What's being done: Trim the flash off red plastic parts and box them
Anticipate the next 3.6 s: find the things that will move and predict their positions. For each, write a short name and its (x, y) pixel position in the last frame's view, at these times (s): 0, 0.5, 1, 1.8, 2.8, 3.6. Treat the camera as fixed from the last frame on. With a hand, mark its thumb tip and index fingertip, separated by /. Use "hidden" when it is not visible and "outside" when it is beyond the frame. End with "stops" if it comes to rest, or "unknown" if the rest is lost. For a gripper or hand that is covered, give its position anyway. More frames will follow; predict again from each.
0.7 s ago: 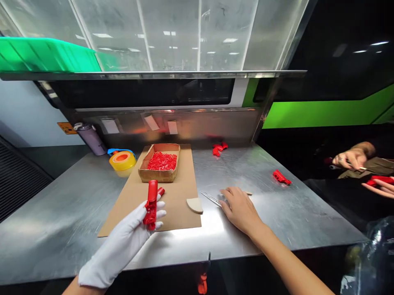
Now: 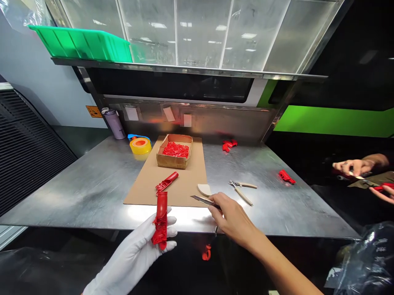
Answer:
red plastic tubular part: (161, 221) (175, 239) (168, 232) (159, 229) (159, 231) (159, 233)
cream-handled flush cutters: (242, 188) (242, 188) (242, 188) (230, 194) (172, 241) (169, 241)
silver utility knife: (206, 202) (197, 211) (194, 198) (200, 200) stops
left hand: (157, 219)/(170, 212) (170, 237)/(180, 226) (168, 225)/(176, 219) (160, 224)/(166, 215) (158, 224)/(164, 218) (157, 224)/(163, 219)
right hand: (213, 205)/(210, 206) (193, 217)/(191, 214) (199, 198)/(196, 196) (225, 194)/(220, 191) (179, 246)/(180, 244) (178, 246)/(179, 245)

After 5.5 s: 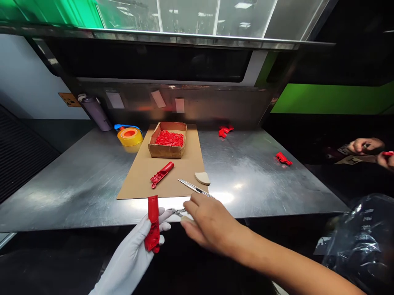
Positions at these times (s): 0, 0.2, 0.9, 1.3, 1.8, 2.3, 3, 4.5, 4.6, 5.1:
red plastic tubular part: (153, 224) (154, 223) (156, 235) (150, 237) (157, 251) (156, 257) (152, 253) (149, 248) stops
cream-handled flush cutters: (184, 216) (214, 178) (225, 177) stops
silver utility knife: (196, 188) (196, 188) (193, 187) (185, 191) (174, 245) (174, 244) (171, 252) (170, 244) stops
left hand: (152, 215)/(164, 209) (153, 214)/(165, 211) (159, 220)/(168, 218) (163, 237)/(161, 239) (169, 251)/(164, 256) (170, 256)/(163, 265) (166, 251)/(156, 260) (163, 247)/(160, 251) (162, 248)/(160, 251) (161, 245)/(159, 248)
right hand: (188, 220)/(190, 214) (212, 180)/(212, 176) (194, 182)/(197, 183) (193, 192)/(188, 190) (179, 233)/(190, 238) (177, 237)/(188, 236) (177, 244)/(186, 244) (176, 236)/(182, 240) stops

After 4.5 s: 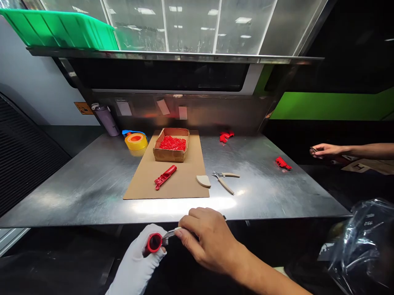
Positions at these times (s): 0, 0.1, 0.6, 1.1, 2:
red plastic tubular part: (154, 243) (154, 242) (153, 241) (150, 238) (150, 228)
silver utility knife: (174, 232) (174, 233) (172, 233) (172, 233) (171, 240)
left hand: (166, 241)/(164, 246) (166, 242)/(164, 246) (165, 240)/(162, 243) (163, 237)/(161, 239) (148, 217)/(153, 217)
right hand: (179, 232)/(184, 235) (178, 233)/(184, 236) (176, 233)/(183, 237) (168, 246)/(176, 242) (158, 257)/(165, 247)

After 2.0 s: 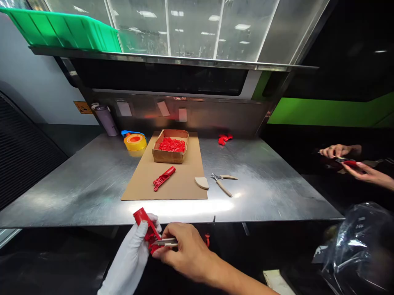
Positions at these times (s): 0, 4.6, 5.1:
silver utility knife: (169, 242) hidden (157, 197)
left hand: (148, 218)/(152, 218) outside unknown

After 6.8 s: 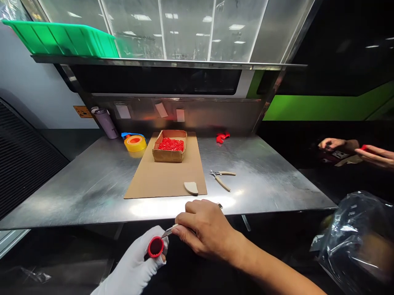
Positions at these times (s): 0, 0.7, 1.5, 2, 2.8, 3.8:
red plastic tubular part: (156, 247) (154, 245) (154, 247) (151, 240) (149, 235) (150, 232)
silver utility knife: (172, 229) (170, 234) (167, 239) (170, 230) (167, 230) (167, 229)
left hand: (166, 251)/(160, 256) (164, 244)/(154, 255) (173, 244)/(177, 241) (164, 239)/(162, 245) (161, 233)/(159, 234) (163, 230)/(162, 233)
right hand: (174, 230)/(185, 232) (175, 235)/(185, 236) (159, 250)/(153, 244) (176, 228)/(179, 232) (171, 231)/(176, 237) (164, 224)/(167, 233)

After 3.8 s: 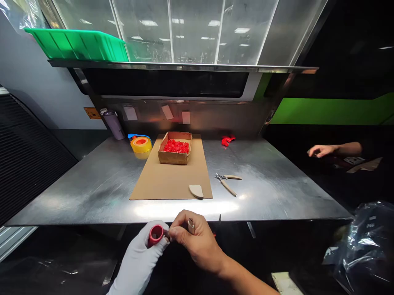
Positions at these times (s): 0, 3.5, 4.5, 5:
red plastic tubular part: (156, 235) (82, 272) outside outside
silver utility knife: (174, 233) hidden (160, 194) (165, 192)
left hand: (169, 233)/(168, 236) (84, 279)/(87, 278) outside unknown

